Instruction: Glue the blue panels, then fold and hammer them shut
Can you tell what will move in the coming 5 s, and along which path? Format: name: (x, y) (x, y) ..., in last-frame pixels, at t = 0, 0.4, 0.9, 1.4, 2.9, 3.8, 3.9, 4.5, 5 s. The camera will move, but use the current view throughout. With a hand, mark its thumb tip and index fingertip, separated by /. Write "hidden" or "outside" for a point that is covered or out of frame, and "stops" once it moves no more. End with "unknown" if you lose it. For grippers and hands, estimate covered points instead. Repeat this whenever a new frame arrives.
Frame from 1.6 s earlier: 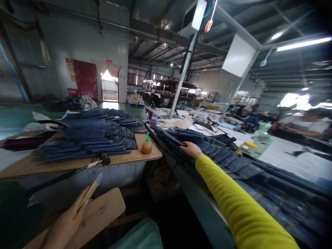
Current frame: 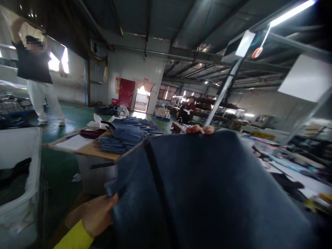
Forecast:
blue panel with black seam tape: hidden (116, 193) (95, 159) (95, 185) (117, 214) (118, 207) (118, 207) (115, 205) (115, 206)
wooden scraper with white tip: hidden hidden hidden hidden (78, 190) (155, 216) (165, 199) (149, 198) (148, 201)

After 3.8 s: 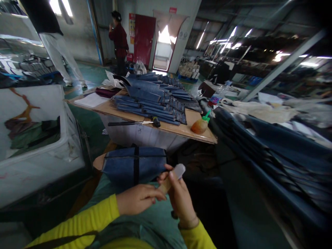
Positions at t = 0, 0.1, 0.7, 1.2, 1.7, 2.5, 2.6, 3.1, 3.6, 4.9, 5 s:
blue panel with black seam tape: (135, 165) (135, 165) (132, 161) (132, 161) (133, 160) (129, 159) (128, 158) (130, 154) (129, 164) (129, 160) (129, 159)
wooden scraper with white tip: (173, 177) (187, 165) (167, 160) (165, 162) (167, 159) (157, 156) (154, 156) (140, 156) (133, 161) (131, 156) (131, 155)
left hand: (155, 199)/(166, 202) (154, 186)/(166, 185) (154, 166)/(161, 158) (156, 164)/(160, 160) (159, 163)/(163, 157) (150, 163)/(156, 157) (148, 163)/(154, 157) (134, 165)/(140, 158) (125, 175)/(130, 163) (126, 167)/(132, 160) (126, 167)/(131, 160)
right hand: (172, 173)/(166, 165) (180, 169)/(176, 158) (171, 167)/(167, 158) (170, 168)/(167, 160) (171, 165)/(168, 158) (162, 166)/(155, 155) (160, 166)/(152, 155) (144, 167)/(138, 156) (140, 165)/(133, 159) (136, 163)/(130, 155) (135, 162)/(130, 154)

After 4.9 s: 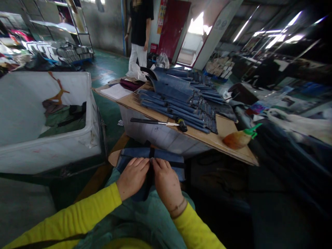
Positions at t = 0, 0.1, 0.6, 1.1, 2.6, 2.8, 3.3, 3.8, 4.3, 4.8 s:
blue panel with black seam tape: (150, 165) (150, 164) (145, 169) (150, 164) (156, 174) (156, 175) (156, 178) stops
black-headed mallet: (161, 123) (161, 123) (161, 123) (161, 123) (162, 125) (163, 129) (135, 168) (138, 171) (141, 167) (138, 179)
wooden scraper with white tip: (152, 160) (152, 159) (148, 160) (134, 159) (171, 171) (171, 170) (174, 177) stops
left hand: (146, 171)/(152, 164) (146, 172)/(151, 164) (138, 172)/(144, 163) (127, 168)/(133, 160) (153, 126)/(153, 124) (157, 136)/(153, 134) (123, 187)/(125, 190) (129, 183)/(127, 188) (132, 181)/(131, 185) (131, 186)/(128, 193)
right hand: (158, 170)/(152, 159) (156, 168)/(151, 157) (155, 168)/(147, 158) (138, 168)/(132, 158) (174, 179)/(170, 168) (176, 181)/(171, 170) (179, 189)/(174, 176) (180, 190)/(175, 176) stops

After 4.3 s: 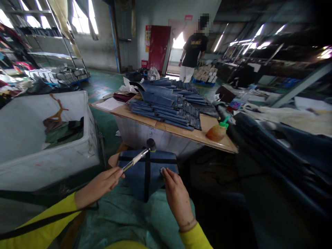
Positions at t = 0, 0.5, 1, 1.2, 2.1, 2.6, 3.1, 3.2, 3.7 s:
black-headed mallet: (132, 163) (129, 173) (130, 168) (130, 172) (111, 172) (100, 171) (133, 161) (138, 169) (161, 154)
left hand: (122, 172)/(123, 179) (122, 176)/(121, 187) stops

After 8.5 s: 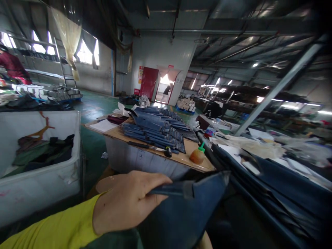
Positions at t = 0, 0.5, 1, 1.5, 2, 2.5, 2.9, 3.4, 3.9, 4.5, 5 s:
blue panel with black seam tape: (184, 207) (140, 140) (130, 173) (137, 197) (141, 194) (136, 187) (136, 187) (135, 187) (133, 186) (134, 186) (130, 184)
wooden scraper with white tip: hidden hidden (161, 152) (175, 184) (175, 204) (177, 199) (174, 183) (169, 189) (165, 187) (161, 184) (153, 186)
left hand: (164, 193)/(173, 186) (74, 142)/(79, 133) (91, 183)/(93, 173) (100, 195)/(103, 181) (137, 189)/(145, 183) (152, 196)/(161, 188) (162, 192)/(164, 190) (161, 193)/(166, 188) (153, 191)/(158, 185) (155, 191)/(160, 185) (145, 194)/(152, 185)

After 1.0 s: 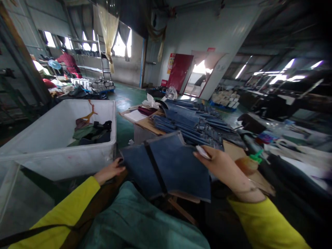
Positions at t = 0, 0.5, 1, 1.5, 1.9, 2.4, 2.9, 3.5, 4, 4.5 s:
blue panel with black seam tape: (163, 166) (168, 191) (172, 190) (167, 181) (166, 181) (166, 181) (162, 178) (164, 179) (161, 176) (163, 181)
wooden scraper with white tip: (203, 152) (213, 191) (210, 212) (215, 208) (211, 190) (204, 194) (200, 190) (195, 186) (185, 185) (168, 180)
left hand: (127, 166)/(128, 157) (133, 178)/(135, 166) (171, 184)/(179, 181) (185, 196)/(196, 191) (196, 195)/(198, 194) (195, 195)/(200, 191) (185, 191)/(191, 186) (187, 191)/(193, 186) (176, 191)/(183, 184) (159, 186)/(166, 178)
right hand: (194, 154)/(200, 159) (206, 189)/(203, 186) (203, 207)/(200, 198) (207, 203)/(202, 195) (203, 185)/(197, 182) (207, 202)/(205, 190) (189, 211)/(183, 206) (199, 195)/(195, 184) (188, 196)/(183, 182) (172, 189)/(167, 178)

